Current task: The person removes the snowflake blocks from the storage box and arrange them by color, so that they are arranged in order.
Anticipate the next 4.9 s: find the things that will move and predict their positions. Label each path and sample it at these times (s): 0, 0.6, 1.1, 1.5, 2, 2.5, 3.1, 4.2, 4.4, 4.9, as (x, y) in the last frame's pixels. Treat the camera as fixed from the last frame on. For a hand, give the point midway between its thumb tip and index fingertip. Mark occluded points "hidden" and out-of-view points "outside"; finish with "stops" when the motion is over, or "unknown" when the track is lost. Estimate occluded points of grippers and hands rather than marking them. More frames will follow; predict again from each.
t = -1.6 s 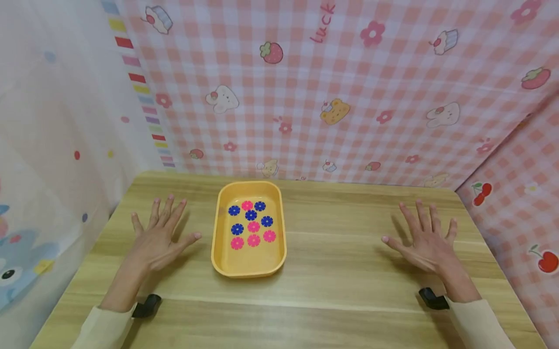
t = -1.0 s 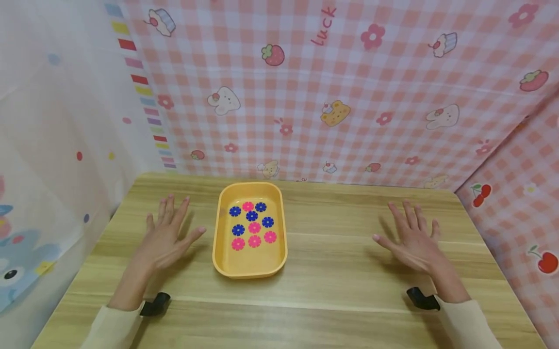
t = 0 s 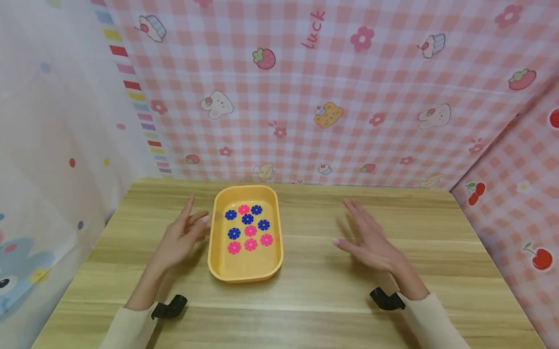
left hand: (203, 204) (215, 216) stops
right hand: (336, 218) (321, 210) (302, 204) (288, 200) (276, 197) (261, 195) (238, 200) (233, 230) stops

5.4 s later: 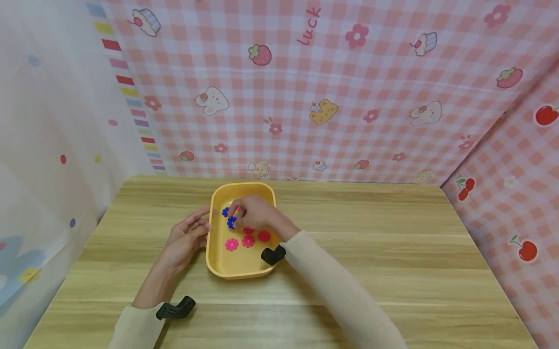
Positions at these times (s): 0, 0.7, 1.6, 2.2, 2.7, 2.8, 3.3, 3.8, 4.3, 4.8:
blue snowflake block: (232, 223) (240, 218) (277, 214) (305, 214) (318, 216) stops
right hand: (234, 220) (243, 215) (277, 212) (305, 211) (318, 214) (319, 213) (320, 214) (320, 209) (312, 200) (294, 197)

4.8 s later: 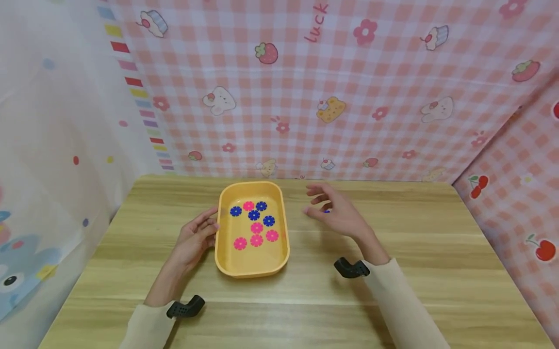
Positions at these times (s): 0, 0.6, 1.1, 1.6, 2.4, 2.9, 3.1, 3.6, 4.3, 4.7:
right hand: (302, 197) (275, 194) (259, 192) (246, 193) (237, 204) (237, 208) (238, 210) (241, 211) (244, 209) (251, 208)

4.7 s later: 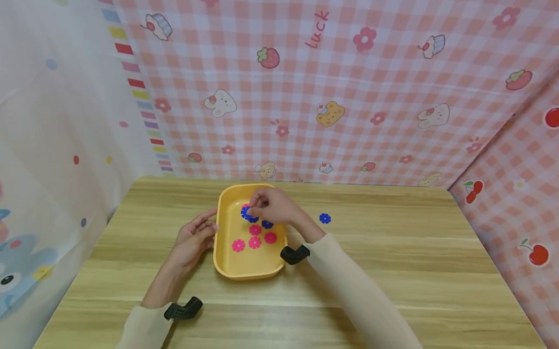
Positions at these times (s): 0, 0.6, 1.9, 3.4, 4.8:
blue snowflake block: (246, 212) (265, 210) (325, 211) (338, 219) hidden
right hand: (250, 210) (268, 209) (325, 210) (338, 212) (296, 203)

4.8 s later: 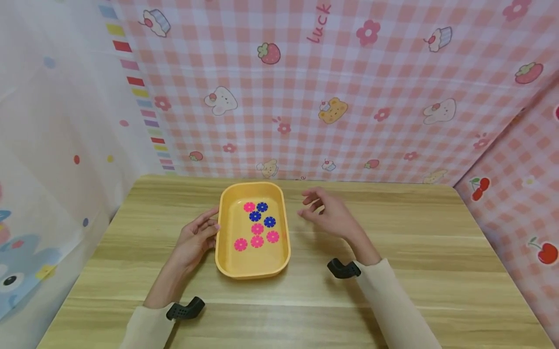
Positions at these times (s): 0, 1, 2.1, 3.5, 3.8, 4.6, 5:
blue snowflake block: (255, 216) (255, 216) (255, 216) (241, 221) (240, 220) (251, 217) (265, 218)
right hand: (298, 202) (259, 199) (250, 210) (245, 217) (244, 216) (256, 214) (268, 214)

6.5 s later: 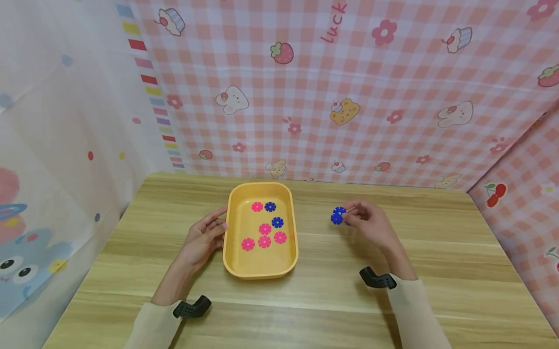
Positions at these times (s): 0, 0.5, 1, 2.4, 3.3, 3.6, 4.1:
blue snowflake block: (339, 213) (358, 217) (363, 220) hidden (364, 223) stops
right hand: (339, 211) (358, 215) (363, 218) (345, 206) (294, 204) (277, 204) (263, 200)

